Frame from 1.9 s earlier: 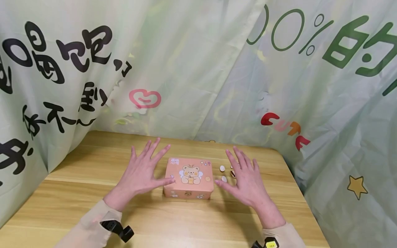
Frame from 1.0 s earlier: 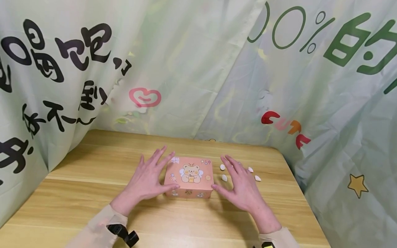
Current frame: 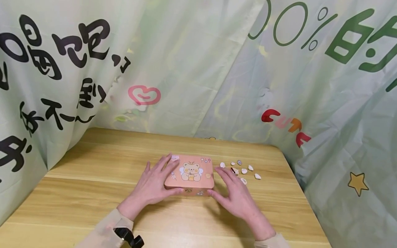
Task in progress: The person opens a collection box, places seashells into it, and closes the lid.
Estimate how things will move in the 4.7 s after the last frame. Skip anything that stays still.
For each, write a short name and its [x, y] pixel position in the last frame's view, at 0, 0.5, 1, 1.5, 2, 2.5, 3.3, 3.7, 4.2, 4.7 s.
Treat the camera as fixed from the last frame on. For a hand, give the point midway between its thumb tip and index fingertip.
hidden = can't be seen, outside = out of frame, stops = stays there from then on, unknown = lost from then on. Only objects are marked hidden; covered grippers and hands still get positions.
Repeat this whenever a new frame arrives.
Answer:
left hand: [184, 176] [184, 176] [184, 176] [184, 176] [183, 176] [184, 176] [183, 176] [181, 171] [178, 164] [178, 162]
right hand: [214, 180] [214, 183] [210, 194] [201, 202] [195, 199] [193, 200] [192, 197] [192, 193] [194, 187] [198, 184]

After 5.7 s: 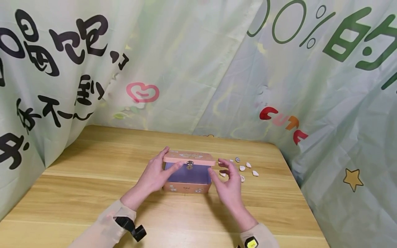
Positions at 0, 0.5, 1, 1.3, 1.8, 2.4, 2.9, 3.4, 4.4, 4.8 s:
pink tin box with bear lid: [188, 172] [188, 173] [188, 173] [188, 172] [188, 170] [188, 168] [188, 166] [188, 164] [189, 161] [188, 160]
left hand: [177, 154] [177, 153] [177, 152] [177, 152] [177, 149] [177, 147] [176, 147] [177, 145] [178, 141] [178, 140]
right hand: [216, 166] [212, 163] [213, 160] [212, 159] [211, 154] [211, 149] [210, 148] [209, 146] [208, 143] [207, 143]

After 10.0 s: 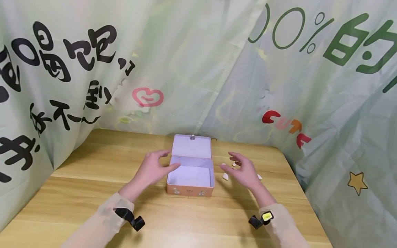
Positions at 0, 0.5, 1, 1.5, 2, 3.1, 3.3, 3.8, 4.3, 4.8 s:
brown and white seashell: [236, 171] [236, 171] [236, 171] [236, 171] [236, 171] [236, 166] [236, 165] [232, 160] [222, 157] [211, 159]
left hand: [178, 158] [182, 168] [183, 172] [182, 172] stops
right hand: [228, 160] [237, 167] [240, 170] [242, 171] [240, 172] [239, 168] [239, 166] [234, 161] [224, 158] [213, 160]

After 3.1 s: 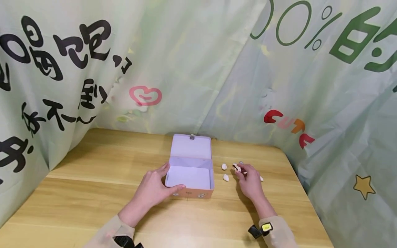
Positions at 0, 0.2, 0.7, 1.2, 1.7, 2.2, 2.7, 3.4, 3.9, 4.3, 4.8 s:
brown and white seashell: [237, 167] [237, 166] [233, 161] [222, 158] [210, 160] [194, 162] [190, 163] [187, 167] [185, 170] [189, 179] [189, 179]
right hand: [240, 168] [240, 167] [235, 162] [224, 159] [213, 161] [196, 165] [191, 165] [188, 170] [187, 172] [188, 170] [196, 164]

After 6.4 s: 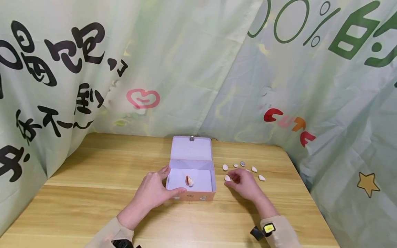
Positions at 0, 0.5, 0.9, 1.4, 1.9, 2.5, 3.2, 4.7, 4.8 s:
small white seashell: [228, 178] [228, 179] [229, 173] [224, 166] [213, 162] [201, 164] [193, 168] [203, 177] [203, 177]
right hand: [230, 180] [229, 181] [231, 176] [225, 167] [214, 164] [201, 167] [194, 171] [233, 168] [236, 169]

